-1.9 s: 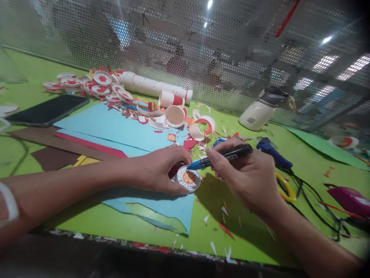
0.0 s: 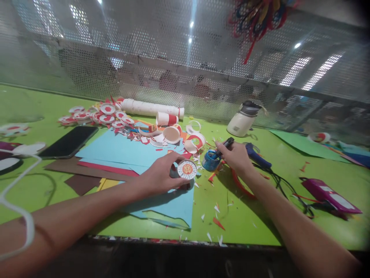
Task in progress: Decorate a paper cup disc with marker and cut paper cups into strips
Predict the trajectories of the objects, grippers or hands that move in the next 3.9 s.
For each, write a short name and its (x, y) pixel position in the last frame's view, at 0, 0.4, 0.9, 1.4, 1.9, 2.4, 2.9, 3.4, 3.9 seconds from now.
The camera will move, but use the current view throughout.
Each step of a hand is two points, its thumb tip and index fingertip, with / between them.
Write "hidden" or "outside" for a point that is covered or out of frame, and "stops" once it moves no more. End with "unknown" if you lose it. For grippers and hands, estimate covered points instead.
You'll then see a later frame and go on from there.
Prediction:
decorated paper cup disc: (187, 169) (187, 162) (176, 150) (166, 142) (172, 146) (172, 149) (160, 141) (136, 150) (136, 150)
left hand: (189, 180)/(185, 164) (188, 174)/(187, 154) (176, 158)/(174, 144) (170, 149)/(163, 141) (175, 153)/(167, 143) (176, 155)/(169, 145) (166, 145)/(155, 141) (133, 146)/(122, 146) (106, 192)/(103, 191)
right hand: (215, 142)/(220, 152) (214, 140)/(221, 156) (224, 134)/(228, 154) (232, 135)/(224, 141) (197, 162)/(204, 176) (190, 162)/(192, 172) (191, 185)/(191, 190) (221, 192)/(217, 195) (243, 192)/(243, 182)

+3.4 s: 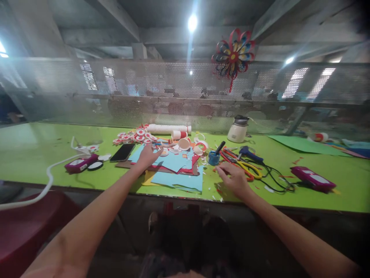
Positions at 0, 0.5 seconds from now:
left hand: (161, 151)/(155, 152) (151, 174)/(149, 175)
right hand: (217, 169)/(216, 173) (236, 174)/(237, 168)

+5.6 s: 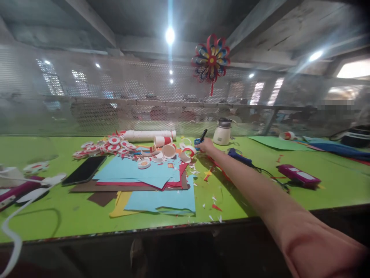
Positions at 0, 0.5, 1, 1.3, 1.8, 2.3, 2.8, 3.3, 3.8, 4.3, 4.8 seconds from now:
decorated paper cup disc: (144, 164) (148, 159) (153, 154) (157, 150) (166, 153) (165, 150) (155, 150) (156, 148) (160, 147) (159, 145) (155, 146)
red and yellow scissors: hidden hidden (229, 169) (229, 169) (227, 169) (234, 158) (190, 173) (188, 172) (193, 172) stops
right hand: (197, 142)/(199, 141) (197, 142)/(200, 141) (214, 143)/(214, 141) (242, 180)/(239, 178) (237, 176)/(227, 165) (232, 169)/(229, 151) (183, 180)/(185, 175) (179, 177)/(181, 176) (185, 176)/(185, 171) (185, 179)/(185, 172) (187, 178)/(187, 170)

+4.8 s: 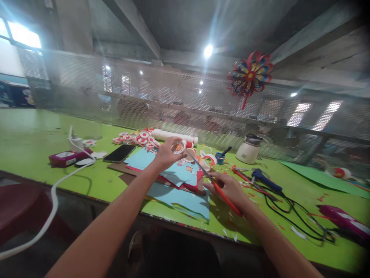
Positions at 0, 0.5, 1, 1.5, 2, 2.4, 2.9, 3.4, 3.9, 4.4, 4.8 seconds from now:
decorated paper cup disc: (179, 147) (186, 154) (201, 172) (204, 171) (206, 174) (207, 176) (207, 174) (205, 171) stops
red and yellow scissors: (212, 181) (230, 166) (221, 169) (223, 168) (223, 167) (224, 167) (226, 167) (223, 168) stops
left hand: (187, 155)/(182, 142) (190, 163)/(187, 146) (209, 182)/(202, 165) (210, 184)/(208, 164) (206, 185)/(208, 169) (207, 187)/(211, 167) (208, 185)/(207, 170) (207, 181)/(205, 167) stops
right hand: (205, 183)/(205, 177) (220, 169)/(222, 163) (210, 171)/(212, 164) (212, 172)/(213, 163) (213, 172)/(214, 163) (214, 172)/(214, 163) (215, 170)/(215, 164) (212, 175)/(212, 164) stops

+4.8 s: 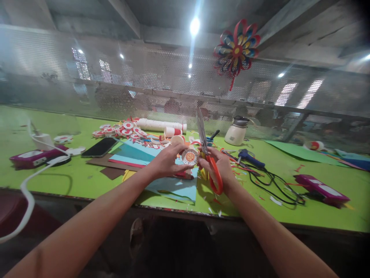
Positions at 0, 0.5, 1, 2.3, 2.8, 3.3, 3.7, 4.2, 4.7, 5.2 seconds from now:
decorated paper cup disc: (190, 157) (190, 157) (191, 156) (188, 156) (177, 142) (169, 131) (172, 133) (177, 138) stops
red and yellow scissors: (206, 151) (206, 152) (206, 151) (206, 153) (204, 156) (206, 158) (213, 165) (214, 170) stops
left hand: (191, 166)/(190, 153) (192, 167)/(190, 152) (192, 166)/(192, 152) (192, 166)/(192, 151) (182, 148)/(179, 135) (174, 139)/(169, 124) (176, 141)/(172, 126) (179, 144)/(178, 130) (181, 146)/(184, 135) (179, 150)/(183, 132)
right hand: (197, 160)/(197, 149) (197, 160)/(197, 150) (198, 160)/(197, 150) (196, 160)/(197, 151) (192, 160)/(194, 153) (199, 163)/(198, 156) (207, 173)/(205, 164) (207, 178)/(205, 168) (209, 179)/(207, 169) (211, 176)/(208, 167)

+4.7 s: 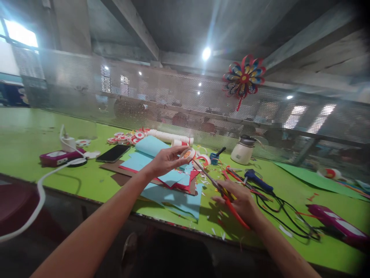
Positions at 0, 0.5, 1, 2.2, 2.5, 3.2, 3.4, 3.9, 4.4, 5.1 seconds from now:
right hand: (214, 197)/(213, 186) (216, 194)/(214, 184) (217, 194)/(214, 183) (219, 192)/(213, 184) (219, 194)/(213, 184) (219, 193)/(214, 184) (218, 194)/(213, 185) (219, 196)/(212, 188) (220, 196)/(212, 186) (224, 200)/(211, 188)

